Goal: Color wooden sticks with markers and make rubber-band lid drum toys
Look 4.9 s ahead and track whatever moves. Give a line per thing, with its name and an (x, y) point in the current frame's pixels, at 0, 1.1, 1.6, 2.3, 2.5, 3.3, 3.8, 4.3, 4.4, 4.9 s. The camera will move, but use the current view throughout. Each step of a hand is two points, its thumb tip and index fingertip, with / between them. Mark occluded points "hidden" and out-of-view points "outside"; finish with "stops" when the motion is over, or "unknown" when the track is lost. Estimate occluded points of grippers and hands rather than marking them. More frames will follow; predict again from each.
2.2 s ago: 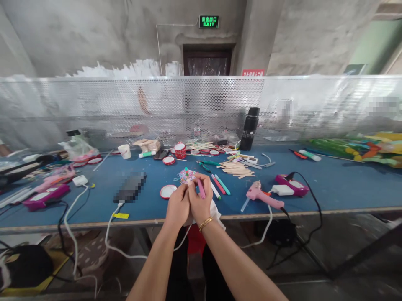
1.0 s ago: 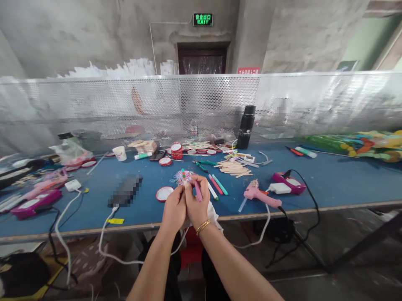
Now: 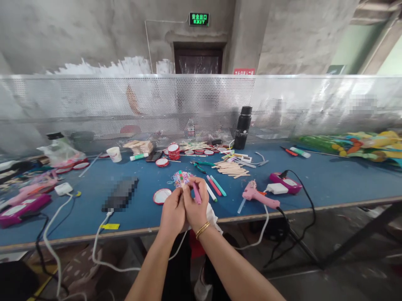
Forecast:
right hand: (187, 185)/(189, 182) (186, 184)/(189, 181) (191, 184)/(191, 181) (195, 185)/(195, 184) (196, 183)/(195, 188) (192, 187)/(193, 189) stops

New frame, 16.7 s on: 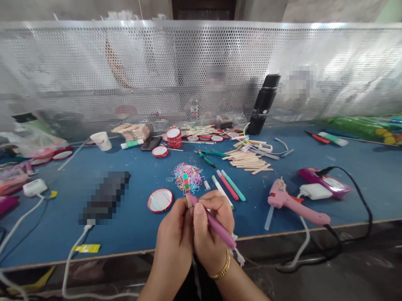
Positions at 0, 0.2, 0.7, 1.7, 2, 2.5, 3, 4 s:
wooden stick with colored stripes: (188, 192) (187, 193) (187, 192) (189, 204) (185, 203) (187, 199) stops
purple-pink marker: (212, 222) (216, 221) (214, 222) (217, 239) (218, 248) (216, 240) (216, 244) (215, 241)
left hand: (194, 207)/(197, 217) (194, 206)/(197, 214) (195, 207)/(196, 216) (198, 217)/(196, 225) (196, 219)/(194, 227) (195, 217)/(195, 224) stops
right hand: (197, 206)/(199, 210) (201, 205)/(203, 209) (199, 206)/(202, 209) (201, 216)/(203, 216) (201, 222)/(203, 224) (200, 217)/(201, 222) stops

